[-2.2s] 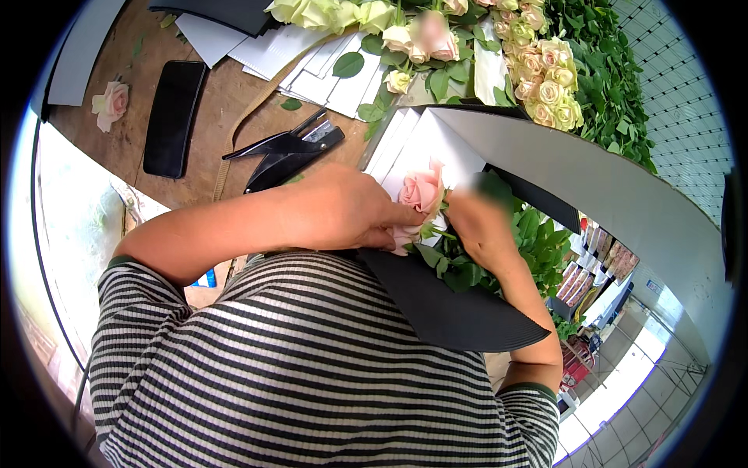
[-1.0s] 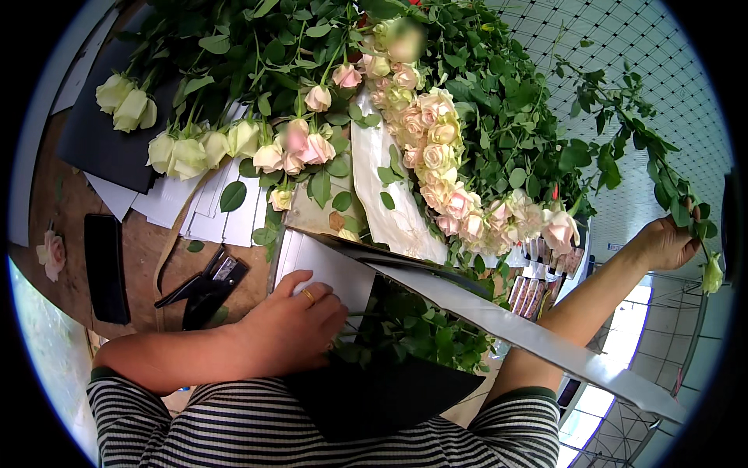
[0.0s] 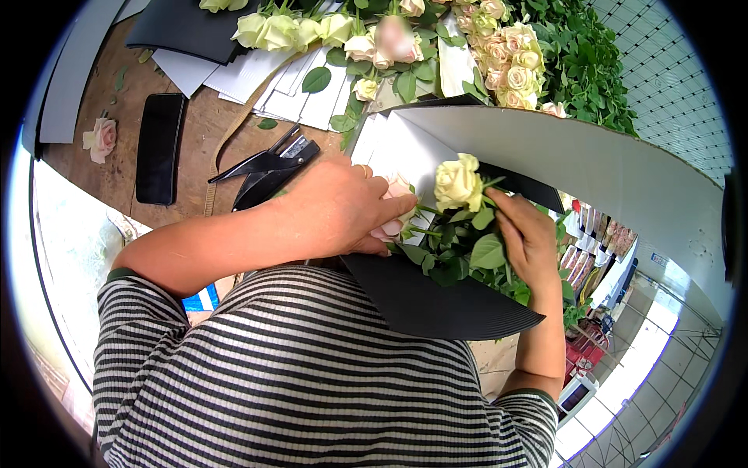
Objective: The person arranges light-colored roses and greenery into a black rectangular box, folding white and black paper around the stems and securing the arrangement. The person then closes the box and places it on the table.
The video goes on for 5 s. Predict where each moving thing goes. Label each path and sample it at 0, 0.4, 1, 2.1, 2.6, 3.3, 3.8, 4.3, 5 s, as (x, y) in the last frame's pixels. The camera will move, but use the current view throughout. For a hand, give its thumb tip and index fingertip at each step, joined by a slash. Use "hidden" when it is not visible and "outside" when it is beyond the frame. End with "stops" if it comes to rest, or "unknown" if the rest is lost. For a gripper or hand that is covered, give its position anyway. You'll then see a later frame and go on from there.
long white cardboard strip: (538, 150) (538, 150) (538, 150) (538, 150) (538, 150) (477, 241) (433, 206) (426, 202) (404, 222)
pink rose: (397, 199) (395, 215) hidden hidden hidden hidden hidden hidden hidden
pale yellow rose: (458, 184) (411, 174) (394, 183) (402, 170) (397, 172) (397, 169) hidden hidden hidden
pink rose: (553, 111) (553, 111) (581, 157) (449, 160) (421, 150) (410, 148) hidden hidden hidden
bunch of pink and cream roses: (386, 43) (386, 43) (386, 43) (386, 43) (386, 43) (386, 43) (386, 43) (386, 43) (404, 51)
left hand: (377, 249)/(406, 203) (379, 254)/(417, 200) (376, 260)/(399, 216) (377, 258)/(409, 204) (380, 256)/(410, 198) (389, 249)/(401, 200) (428, 254)/(433, 240) (425, 259)/(447, 233) (390, 31)/(394, 34)
right hand: (499, 215)/(491, 189) (448, 198)/(432, 180) (590, 151)/(592, 126) (481, 192)/(472, 172) (452, 181)/(439, 160) (550, 307)/(524, 278) (447, 282)/(419, 258) outside (380, 7)/(387, 31)

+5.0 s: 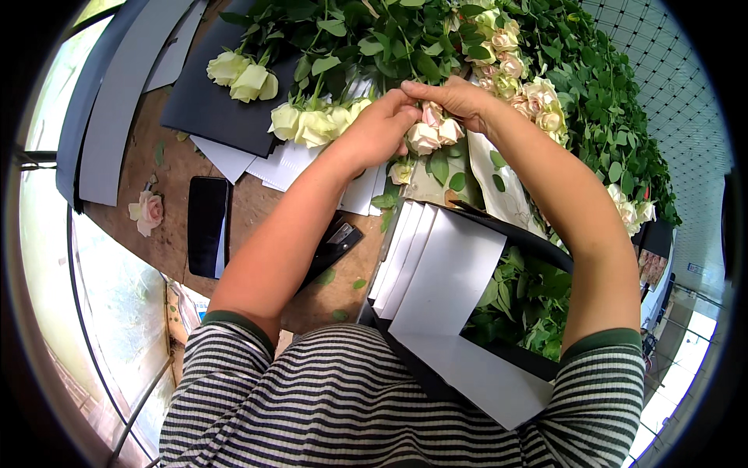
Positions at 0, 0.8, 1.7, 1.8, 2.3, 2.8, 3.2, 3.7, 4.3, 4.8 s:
bunch of pink and cream roses: (431, 130) (507, 115) (538, 91) (550, 93) (708, 305) hidden (450, 257) (237, 208) (411, 71) (428, 58)
left hand: (416, 112)/(420, 111) (430, 157)/(415, 149) (396, 79)/(391, 57) (397, 76)/(390, 53) (368, 53)/(362, 54) (576, 193)/(570, 138) (477, 3)/(491, 26) (97, 41)/outside outside outside
right hand: (404, 85)/(413, 105) (498, 58)/(479, 62) (521, 36)/(509, 31) (537, 34)/(523, 28) (694, 203)/(689, 157) unknown

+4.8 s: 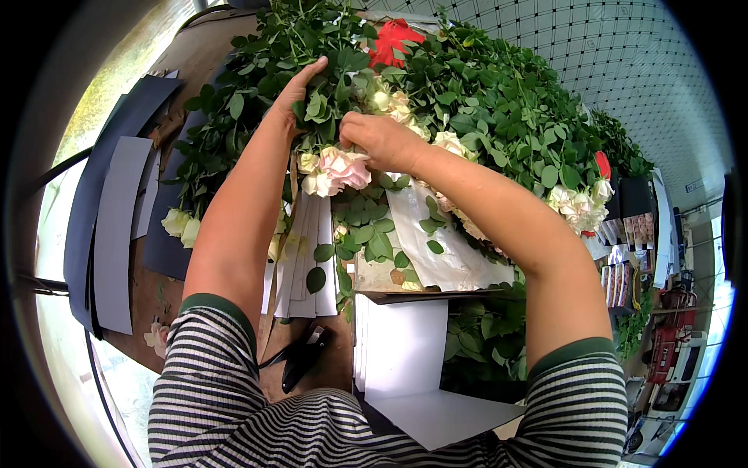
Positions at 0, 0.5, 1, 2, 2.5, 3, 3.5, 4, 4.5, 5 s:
bunch of pink and cream roses: (327, 171) (336, 195) stops
pink rose: (348, 170) (351, 194) stops
pale blush rose: hidden hidden (525, 190) (697, 331) (417, 382) (400, 392) (396, 389) (404, 391) (405, 390) (399, 393)
white rose: hidden hidden hidden hidden hidden hidden (657, 168) (605, 94) (355, 175) (355, 175)
left hand: (329, 67)/(341, 80) (320, 98)/(282, 84) (412, 392)/(419, 367) (403, 381)/(425, 365) (413, 393)/(409, 383) (396, 400)/(404, 389) (404, 400)/(399, 388) (411, 391)/(405, 384) (411, 395)/(407, 386) (402, 395)/(402, 389)
right hand: (359, 156)/(348, 144) (512, 143)/(507, 135) (553, 181)/(547, 170) (642, 356)/(641, 330) (450, 385)/(440, 382) (540, 202)/(528, 195) (621, 141)/(621, 124) (540, 49)/(532, 11) (469, 116)/(460, 115) (501, 189)/(496, 179)

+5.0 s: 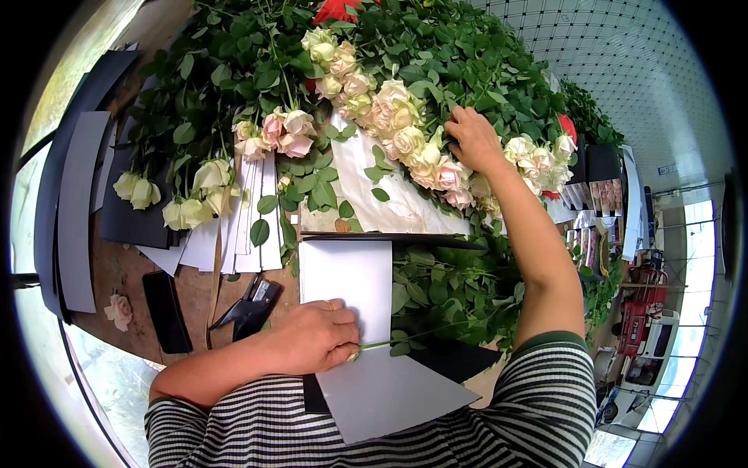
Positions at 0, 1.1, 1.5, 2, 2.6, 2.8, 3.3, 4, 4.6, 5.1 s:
pale blush rose: (348, 351) (356, 291) (362, 298) (361, 320) hidden hidden hidden hidden hidden hidden
cream rose: hidden (375, 322) (363, 350) (355, 351) (352, 344) (349, 339) (345, 340) (352, 338) stops
pink rose: hidden hidden hidden hidden hidden hidden (505, 110) (378, 275) (354, 288) (353, 289)
left hand: (352, 353)/(351, 346) (348, 301)/(365, 287) (354, 333)/(363, 321) (343, 366)/(355, 346) (350, 362)/(362, 313) (345, 361)/(351, 322) (345, 361)/(345, 327) (344, 359)/(352, 322) (353, 359)/(355, 299) (352, 360)/(353, 303)
right hand: (456, 142)/(449, 131) (473, 316)/(450, 293) (401, 345)/(384, 335) (389, 314)/(373, 299) (378, 329)/(371, 320) (392, 304)/(389, 290) (517, 115)/(516, 103) (429, 290)/(414, 275) (409, 316)/(386, 295) (468, 93)/(466, 81)

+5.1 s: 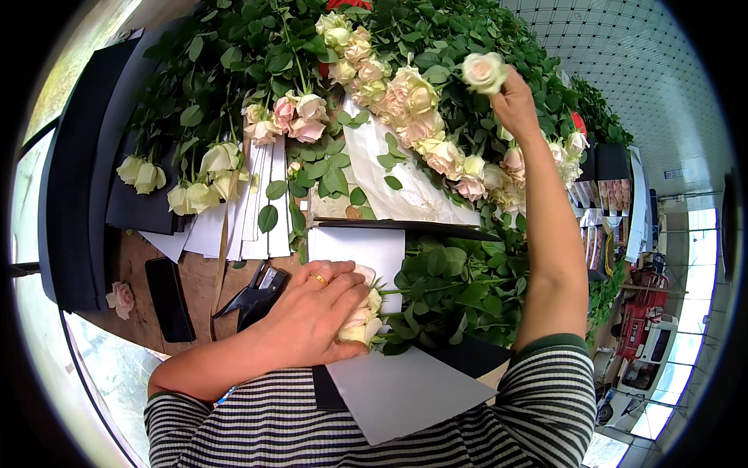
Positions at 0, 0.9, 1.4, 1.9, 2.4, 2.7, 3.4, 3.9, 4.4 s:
pink rose: (363, 277) (359, 276) (361, 277) (356, 279) (353, 292) hidden hidden hidden hidden
cream rose: (484, 73) hidden hidden hidden (373, 255) (362, 263) (352, 263) stops
large pale pink rose: hidden hidden hidden hidden hidden hidden (532, 162) (719, 277) (381, 248)

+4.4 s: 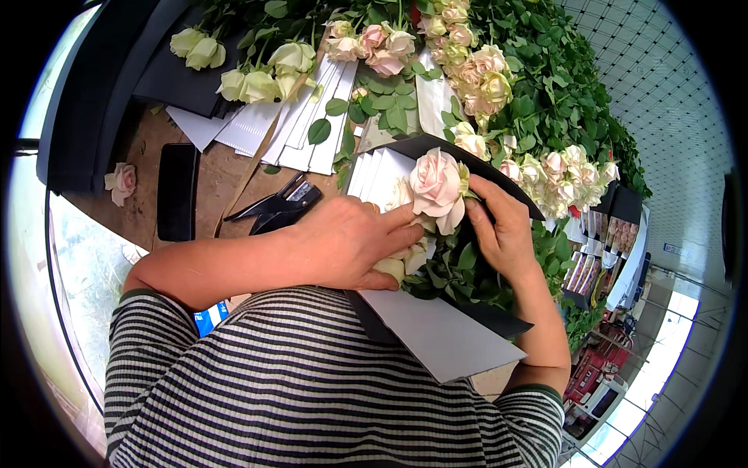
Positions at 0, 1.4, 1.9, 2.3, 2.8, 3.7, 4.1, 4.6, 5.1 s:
long white cardboard strip: (397, 252) (432, 221) (423, 206) (432, 209) (404, 214) (394, 251) stops
black corrugated wrapping sheet: (491, 318) (491, 318) (491, 318) (491, 318) (446, 232) (437, 244) (423, 248) (424, 232) (441, 236)
large pale pink rose: (438, 187) (412, 166) hidden hidden hidden hidden hidden hidden hidden
left hand: (383, 285)/(412, 231) (384, 250)/(415, 230) (439, 258)/(454, 216) (427, 265)/(444, 205) (424, 272)/(434, 218) (400, 196)/(370, 204) (388, 197)/(370, 196) (395, 194)/(382, 200) (389, 184)/(385, 184)
right hand: (469, 204)/(465, 178) (470, 218)/(460, 232) (454, 205)/(452, 229) (478, 165)/(501, 155) (453, 210)/(451, 193) (438, 230)/(432, 209) (465, 320)/(470, 302) (434, 223)/(449, 219) (421, 199)/(452, 160)

